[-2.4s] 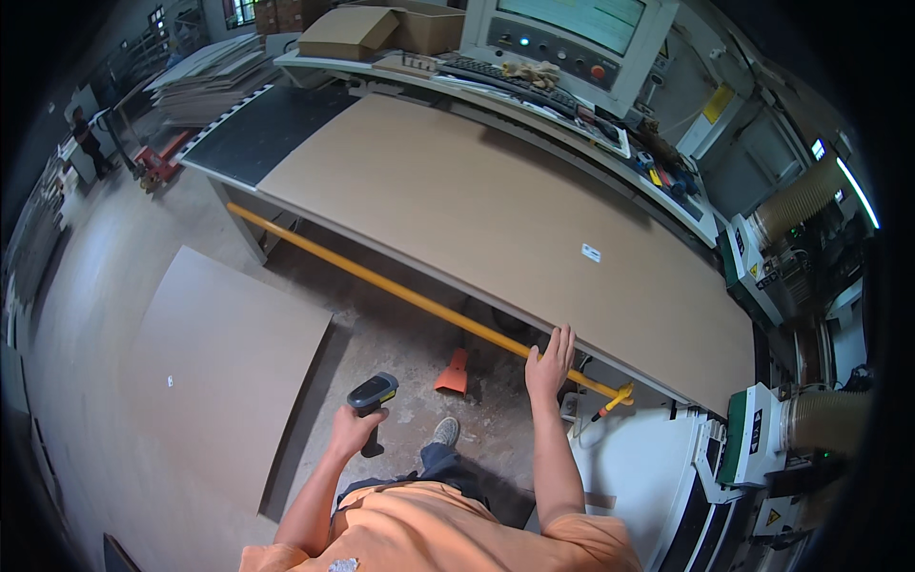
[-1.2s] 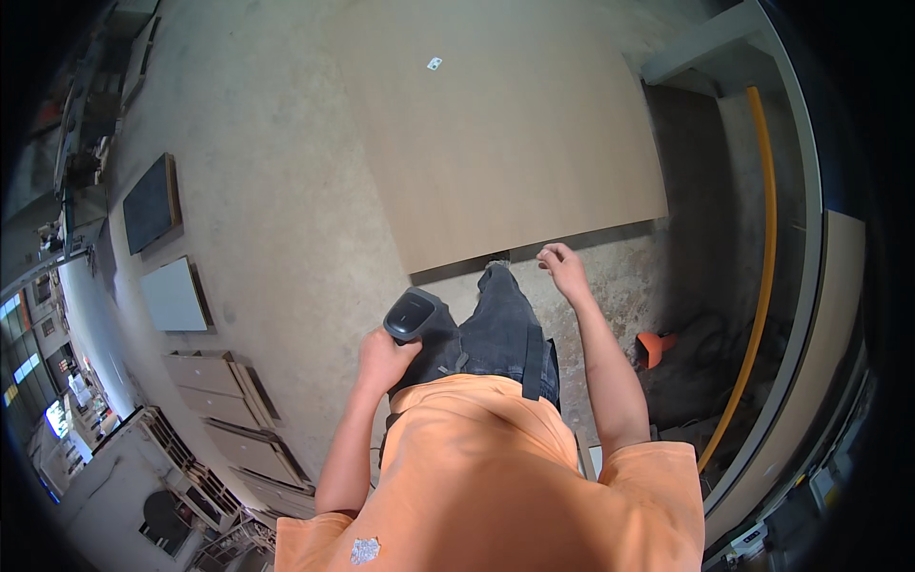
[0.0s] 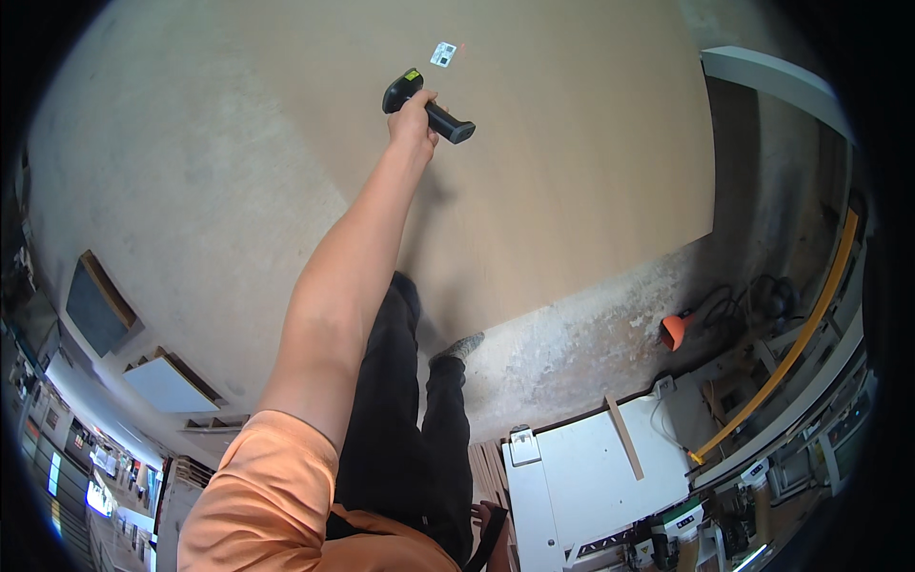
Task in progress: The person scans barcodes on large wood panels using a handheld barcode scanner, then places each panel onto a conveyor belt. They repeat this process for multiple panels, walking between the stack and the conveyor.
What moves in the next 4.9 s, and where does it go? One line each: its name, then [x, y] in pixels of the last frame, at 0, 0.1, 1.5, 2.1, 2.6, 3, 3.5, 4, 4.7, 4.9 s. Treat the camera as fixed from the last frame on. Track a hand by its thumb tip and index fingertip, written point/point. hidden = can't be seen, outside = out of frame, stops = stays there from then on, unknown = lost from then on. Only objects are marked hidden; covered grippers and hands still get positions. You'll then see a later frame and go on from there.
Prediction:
black handheld barcode scanner: [420, 103] [419, 95] [473, 330] [507, 483] [494, 485] [496, 500] [494, 501] [502, 516] [590, 506] [618, 505]
left hand: [432, 91]/[432, 101] [431, 83]/[430, 92] [482, 340]/[477, 340] [501, 488]/[497, 479] [489, 488]/[487, 481] [492, 502]/[488, 495] [489, 504]/[490, 496] [499, 518]/[498, 512] [586, 512]/[580, 504] [615, 513]/[608, 505]
right hand: [483, 504]/[480, 502] [477, 501]/[475, 498] [475, 477]/[467, 471] [391, 469]/[383, 462] [344, 443]/[338, 429] [402, 480]/[397, 470] [390, 475]/[384, 463] [410, 474]/[403, 462] [513, 475]/[500, 477] [557, 457]/[553, 454]

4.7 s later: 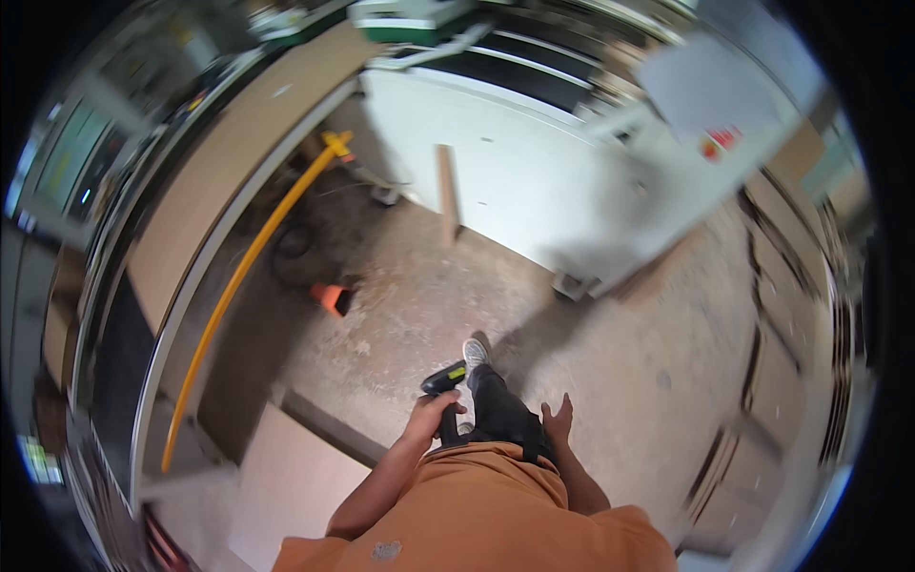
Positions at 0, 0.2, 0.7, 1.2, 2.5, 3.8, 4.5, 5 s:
black handheld barcode scanner: [446, 389] [409, 346] [323, 261] [265, 251] [266, 216] [201, 264] [194, 255] [188, 260]
yellow air blow gun: [337, 146] [337, 146] [337, 146] [337, 146] [373, 90] [327, 138] [446, 100] [377, 97]
left hand: [452, 396]/[456, 403] [419, 339]/[428, 348] [324, 249]/[338, 255] [265, 235]/[276, 237] [268, 203]/[278, 208] [198, 255]/[208, 258] [193, 245]/[203, 248] [189, 252]/[198, 257]
right hand: [543, 404]/[567, 393] [509, 326]/[519, 313] [409, 236]/[413, 241] [400, 200]/[406, 202] [384, 89]/[378, 101] [334, 145]/[337, 164] [445, 107]/[435, 120] [390, 102]/[383, 121]

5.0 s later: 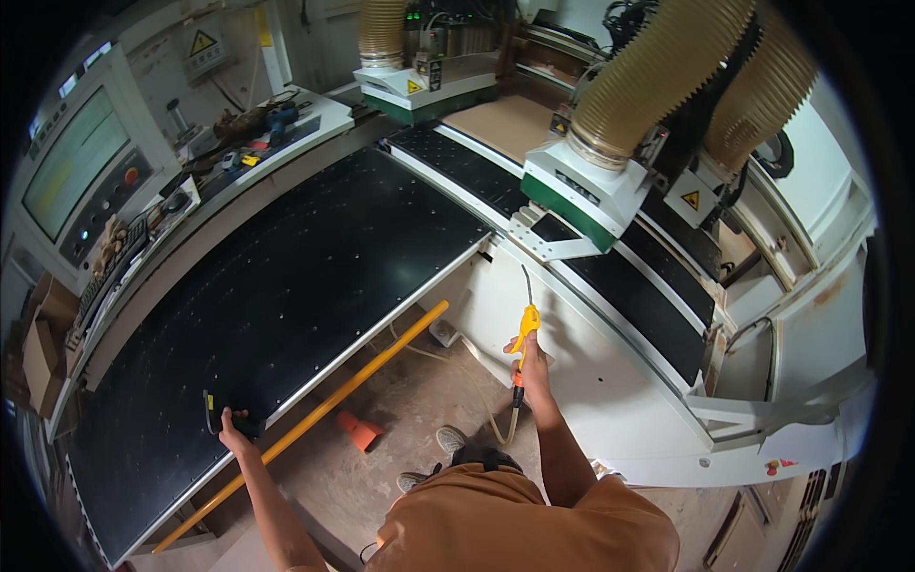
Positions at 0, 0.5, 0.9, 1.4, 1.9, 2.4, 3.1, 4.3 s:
black handheld barcode scanner: [224, 416] [228, 417] [227, 415] [226, 418] [226, 421] [223, 423] [326, 445] [373, 444]
yellow air blow gun: [528, 327] [512, 335] [468, 348] [411, 431] [433, 371] [524, 327] [596, 325] [559, 188]
left hand: [226, 407]/[238, 414] [232, 409]/[239, 413] [234, 408]/[240, 411] [233, 409]/[241, 412] [230, 410]/[236, 413] [224, 414]/[236, 418] [327, 438]/[339, 443] [379, 437]/[389, 442]
right hand: [536, 333]/[515, 344] [534, 333]/[516, 344] [500, 336]/[486, 356] [433, 417]/[425, 439] [450, 376]/[453, 398] [523, 335]/[511, 350] [585, 326]/[567, 329] [549, 196]/[549, 217]

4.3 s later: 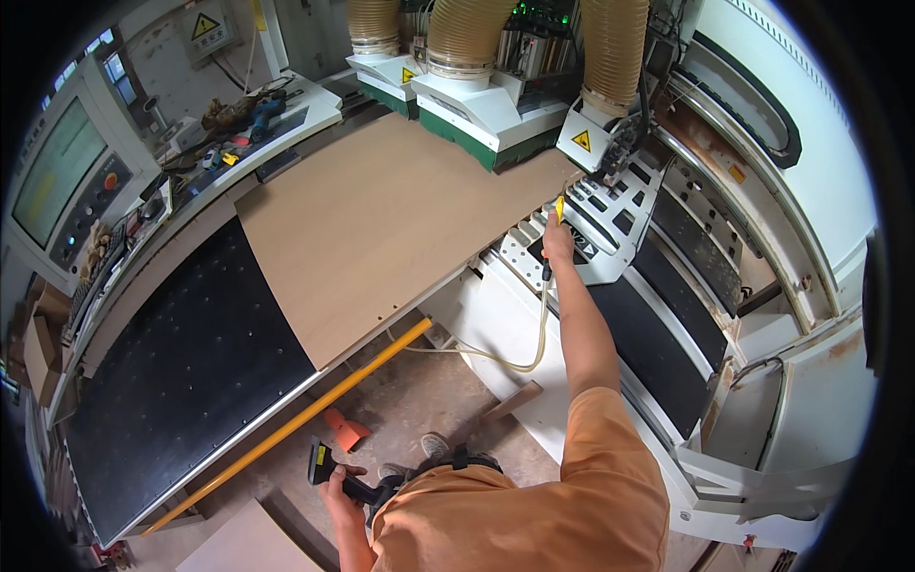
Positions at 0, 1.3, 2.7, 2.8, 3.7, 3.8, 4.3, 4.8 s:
black handheld barcode scanner: [332, 473] [478, 477] [487, 475] [489, 479] [415, 433] [367, 433] [248, 421] [235, 427]
yellow air blow gun: [558, 212] [565, 231] stops
left hand: [337, 468]/[348, 472] [474, 494]/[469, 488] [488, 486]/[480, 484] [489, 488]/[479, 485] [418, 457]/[418, 437] [381, 450]/[379, 435] [252, 415]/[262, 419] [235, 417]/[245, 420]
right hand: [553, 209]/[552, 231] [558, 226]/[552, 236] stops

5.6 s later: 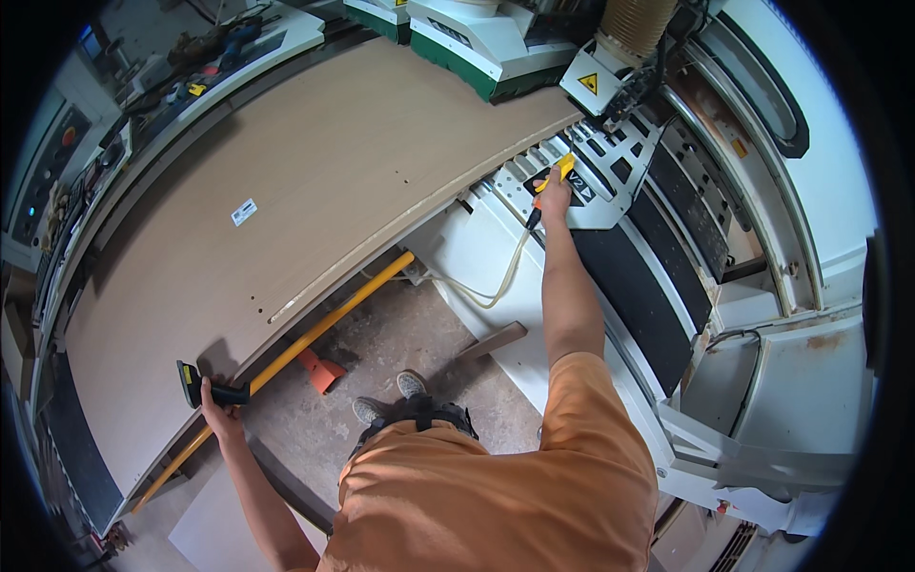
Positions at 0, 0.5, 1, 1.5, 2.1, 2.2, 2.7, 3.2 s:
black handheld barcode scanner: [203, 388] [210, 384] [205, 387] [207, 382] [208, 371] [207, 370] [215, 362] [208, 380]
yellow air blow gun: [562, 170] [565, 171] [561, 171] [416, 356] [413, 260] [400, 258] [379, 267] [330, 327]
left hand: [202, 378]/[215, 378] [212, 374]/[219, 378] [206, 378]/[214, 378] [211, 372]/[222, 376] [215, 363]/[225, 365] [214, 363]/[223, 362] [226, 363]/[228, 355] [218, 381]/[221, 378]
right hand: [556, 167]/[544, 177] [557, 164]/[551, 167] [555, 171]/[542, 180] [418, 350]/[423, 376] [407, 259]/[401, 263] [389, 266]/[393, 267] [376, 268]/[378, 268] [356, 299]/[365, 275]

